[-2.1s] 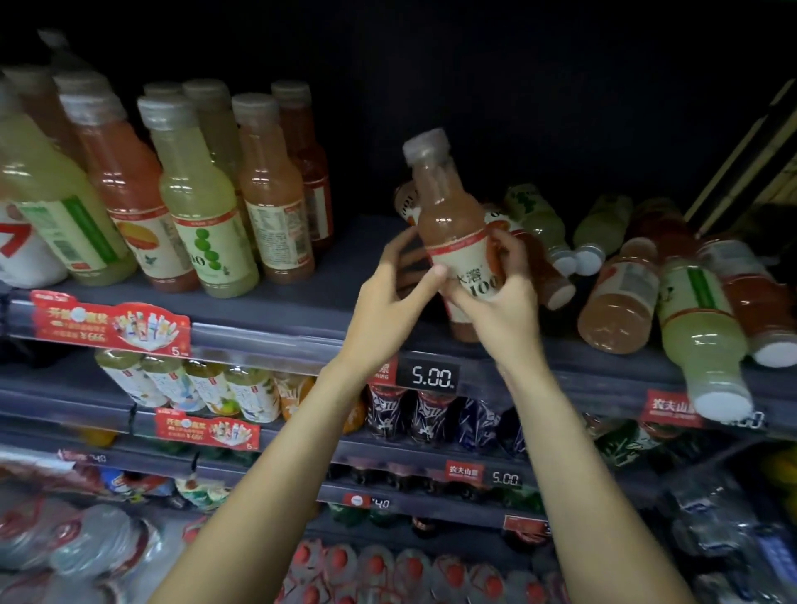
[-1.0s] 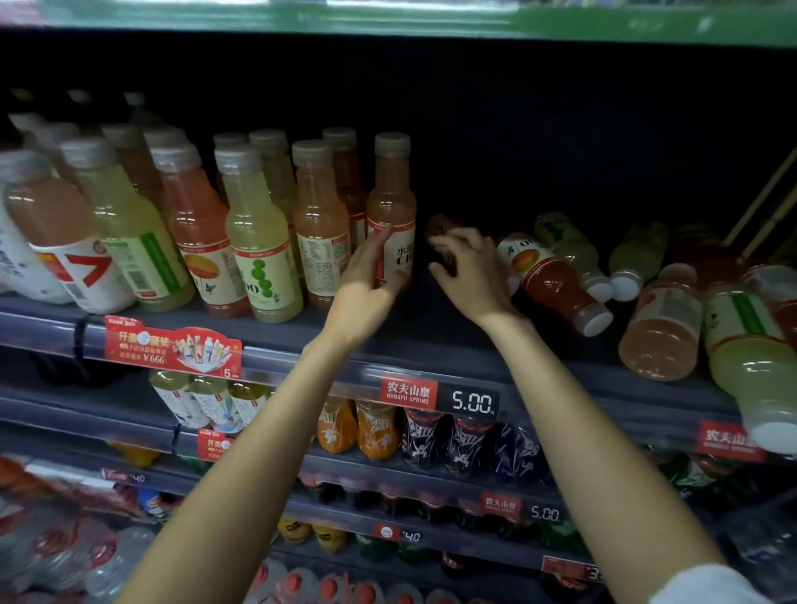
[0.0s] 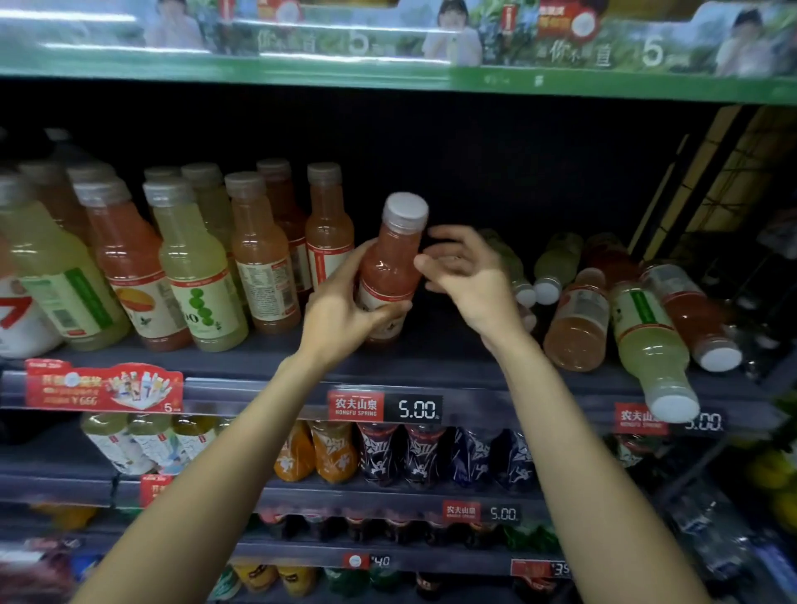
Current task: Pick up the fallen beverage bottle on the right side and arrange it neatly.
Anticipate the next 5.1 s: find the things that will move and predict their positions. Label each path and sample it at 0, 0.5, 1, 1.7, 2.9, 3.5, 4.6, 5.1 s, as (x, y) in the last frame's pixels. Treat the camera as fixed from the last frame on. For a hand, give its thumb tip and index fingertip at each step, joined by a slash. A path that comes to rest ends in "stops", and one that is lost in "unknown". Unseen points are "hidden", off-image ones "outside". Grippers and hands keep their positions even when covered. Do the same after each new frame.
red juice bottle: (390, 270) (326, 267) (316, 251) stops
red juice bottle: (523, 318) (523, 318) (476, 285) (461, 273) (378, 246) stops
pale green juice bottle: (507, 264) (507, 264) (507, 264) (507, 264) (507, 264) (498, 255) (442, 240) (428, 238)
left hand: (413, 303)/(376, 237) (327, 290)/(294, 243) (312, 277)/(299, 249) (455, 316)/(443, 241) (386, 271)/(364, 237) (461, 281)/(465, 245) (454, 258)/(426, 235) (448, 300)/(439, 261)
right hand: (415, 259)/(426, 234) (339, 291)/(352, 268) (442, 297)/(444, 274) (465, 271)/(496, 235) (387, 285)/(398, 241) (504, 281)/(514, 253) (449, 290)/(459, 244) (460, 292)/(449, 263)

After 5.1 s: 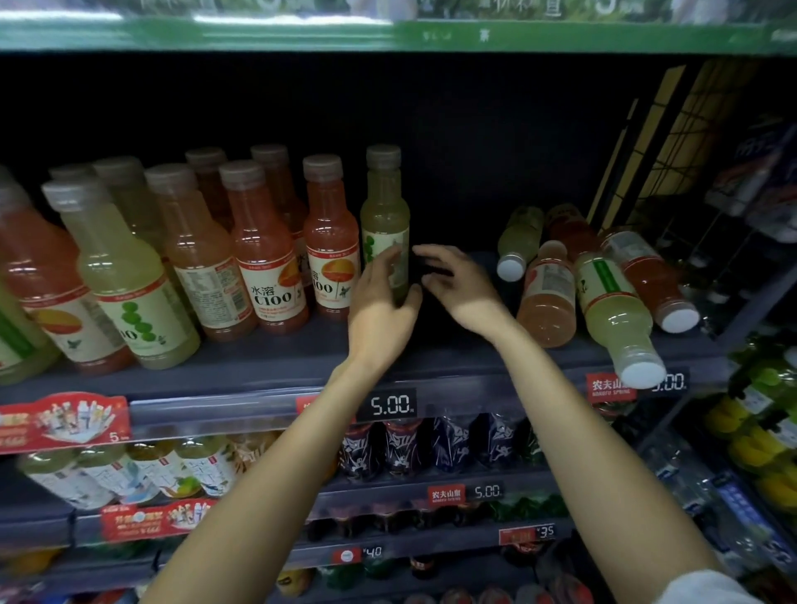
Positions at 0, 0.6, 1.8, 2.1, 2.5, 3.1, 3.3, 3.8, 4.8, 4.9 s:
pale green juice bottle: (385, 224) (380, 172) stops
peach-colored juice bottle: (548, 296) (564, 282) (474, 235) (416, 238) (393, 250) stops
pale green juice bottle: (616, 314) (616, 314) (616, 314) (616, 314) (616, 314) (616, 314) (623, 308) (590, 252) (309, 274) (307, 272)
left hand: (414, 288)/(401, 248) (584, 316)/(565, 265) (469, 293)/(443, 234) (412, 288)/(386, 240) (383, 308)/(369, 253) (527, 314)/(549, 275) (562, 327)/(592, 267) (585, 312)/(550, 239) (341, 311)/(280, 262) (337, 310)/(271, 262)
right hand: (426, 278)/(412, 248) (603, 307)/(607, 296) (457, 270)/(480, 230) (394, 280)/(434, 220) (396, 282)/(417, 240) (582, 340)/(634, 299) (614, 342)/(643, 299) (605, 252)/(627, 224) (332, 339)/(351, 274) (339, 342)/(348, 283)

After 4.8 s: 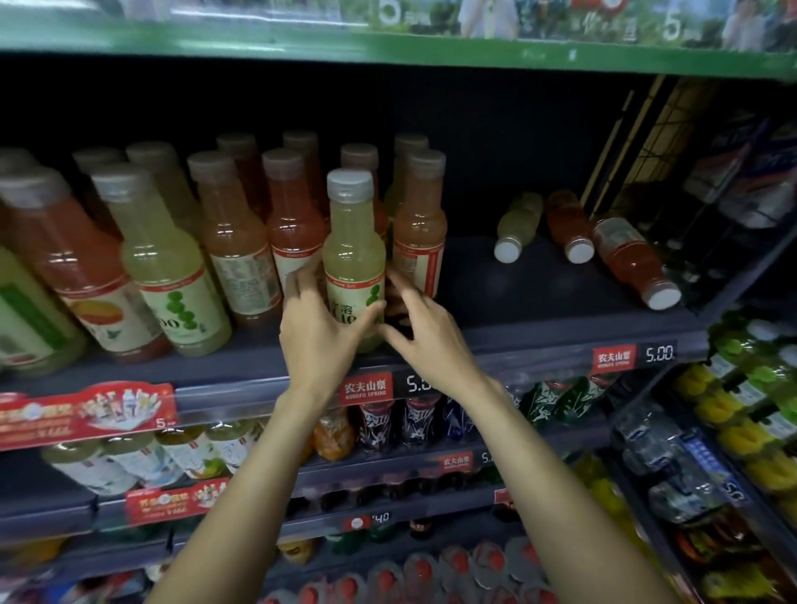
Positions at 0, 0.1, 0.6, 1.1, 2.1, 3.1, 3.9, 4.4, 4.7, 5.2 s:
pale green juice bottle: (518, 224) (518, 224) (518, 224) (534, 220) (466, 226) (477, 215) stops
red juice bottle: (568, 224) (568, 224) (568, 224) (568, 224) (568, 224) (568, 224) (607, 235) (604, 234) (601, 234) (530, 237)
red juice bottle: (631, 259) (631, 259) (631, 259) (631, 259) (631, 259) (652, 253) (660, 249) (662, 246) (670, 246) (673, 255)
left hand: (380, 297)/(319, 249) (376, 295)/(311, 250) (529, 275)/(513, 247) (525, 257)/(508, 228) (442, 266)/(416, 227) (552, 263)/(568, 248) (630, 247)/(618, 211) (641, 216)/(610, 172) (617, 267)/(600, 181) (546, 271)/(517, 186)
right hand: (372, 323)/(386, 261) (377, 325)/(383, 269) (530, 276)/(519, 254) (548, 259)/(526, 226) (445, 244)/(469, 202) (644, 286)/(642, 254) (622, 291)/(633, 246) (613, 288)/(629, 255) (613, 287)/(627, 250) (520, 296)/(542, 231)

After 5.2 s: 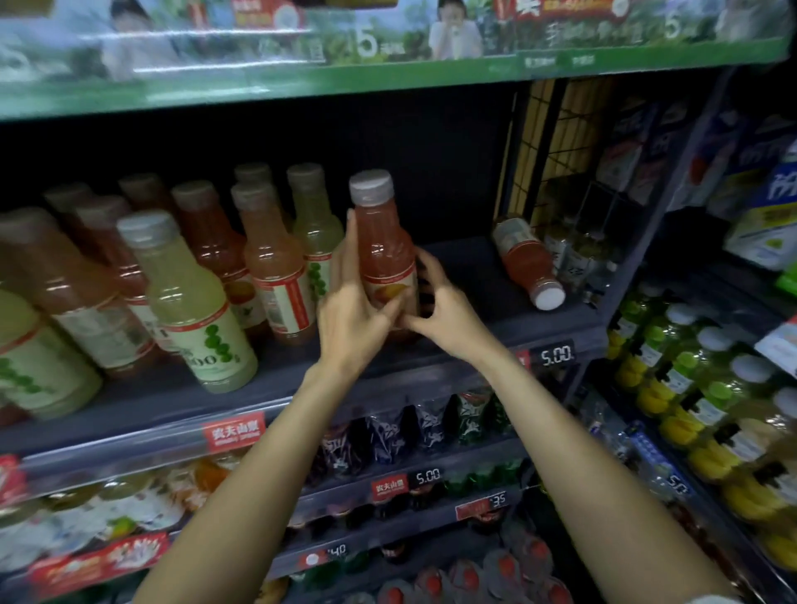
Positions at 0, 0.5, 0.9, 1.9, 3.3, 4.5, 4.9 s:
red juice bottle: (386, 255) (322, 269) (322, 255) (322, 255) (322, 255) (373, 266) (482, 236)
red juice bottle: (526, 260) (526, 260) (526, 260) (417, 269) (254, 295) (319, 288) (433, 235)
left hand: (406, 288)/(347, 208) (340, 308)/(282, 236) (356, 295)/(362, 256) (440, 301)/(387, 241) (278, 324)/(220, 272) (361, 333)/(299, 263) (459, 276)/(418, 212)
right hand: (388, 315)/(407, 246) (328, 327)/(338, 264) (450, 294)/(456, 264) (411, 251)/(426, 197) (330, 275)/(352, 239) (357, 300)/(393, 234) (460, 253)/(508, 201)

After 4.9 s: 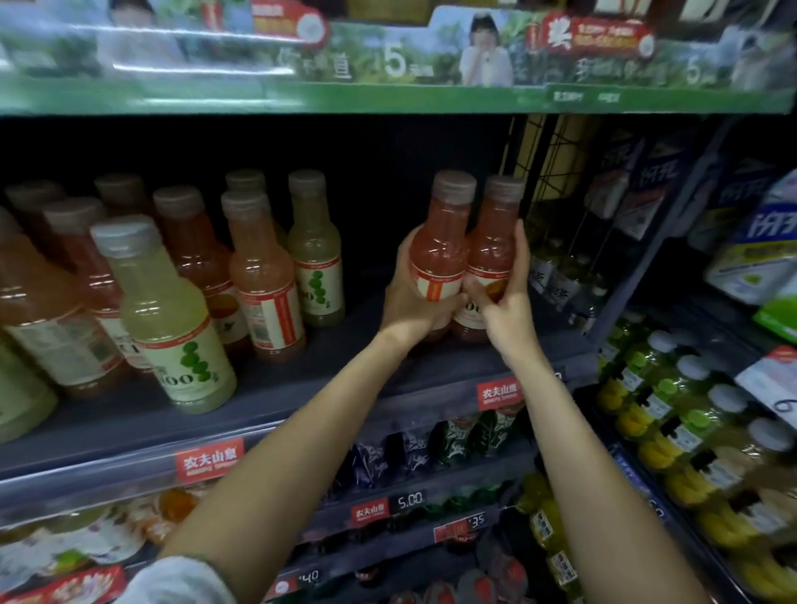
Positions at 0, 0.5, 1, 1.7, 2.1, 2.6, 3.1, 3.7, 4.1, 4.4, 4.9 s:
red juice bottle: (100, 280) (100, 280) (100, 280) (100, 280) (100, 280) (100, 280) (100, 280) (97, 300) (80, 320) (60, 363) (428, 266)
red juice bottle: (203, 264) (203, 264) (203, 264) (203, 264) (203, 264) (203, 264) (203, 264) (191, 290) (194, 310) (278, 323) (521, 280)
pale green juice bottle: (168, 320) (168, 320) (168, 320) (190, 320) (335, 265) (358, 265) (352, 261) stops
red juice bottle: (489, 259) (531, 258) stops
red juice bottle: (440, 255) (483, 241) stops
left hand: (464, 298)/(426, 231) (516, 270)/(449, 223) (412, 302)/(403, 242) (231, 349)/(147, 288) (353, 305)/(290, 234) (175, 306)/(159, 281) (155, 298)/(48, 229) (145, 313)/(58, 243) (154, 344)/(43, 264) (144, 385)/(8, 304) (462, 300)/(416, 229)
right hand: (467, 275)/(517, 226) (501, 278)/(569, 235) (490, 315)/(508, 279) (270, 319)/(280, 276) (322, 341)/(365, 256) (329, 313)/(384, 249) (175, 271)/(200, 217) (158, 293)/(210, 238) (161, 347)/(226, 261) (222, 364)/(312, 294) (480, 296)/(559, 256)

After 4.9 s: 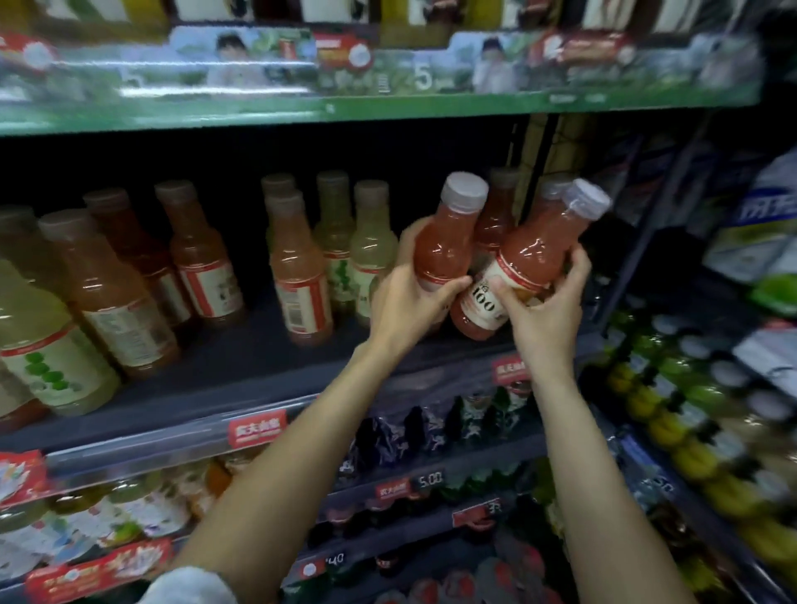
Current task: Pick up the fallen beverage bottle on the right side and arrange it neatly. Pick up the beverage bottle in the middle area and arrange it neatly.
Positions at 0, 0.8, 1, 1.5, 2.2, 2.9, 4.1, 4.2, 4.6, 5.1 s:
red juice bottle: (443, 252) (486, 254) (499, 253) (498, 246) (485, 271) stops
red juice bottle: (526, 262) (538, 253) (549, 249) (552, 246) (507, 283) (507, 283) (507, 283) (507, 283) hidden hidden
peach-colored juice bottle: (299, 270) (299, 270) (299, 270) (299, 270) (299, 270) (226, 273) (243, 273) stops
peach-colored juice bottle: (115, 296) (115, 296) (115, 296) (115, 296) (115, 296) (107, 289) (187, 281) (185, 281) (171, 253) (171, 253)
left hand: (475, 280)/(431, 220) (508, 258)/(477, 215) (526, 252)/(487, 215) (510, 243)/(468, 206) (222, 311)/(216, 285) (146, 346)/(82, 293) (203, 307)/(167, 280) (197, 306)/(167, 277) (40, 323)/outside (59, 329)/outside
right hand: (490, 277)/(558, 238) (504, 268)/(556, 224) (519, 256)/(567, 219) (530, 267)/(573, 230) (296, 320)/(312, 268) (194, 303)/(248, 239) (230, 293)/(262, 238) (231, 295)/(263, 242) (111, 286)/(101, 242) (88, 269)/(84, 241)

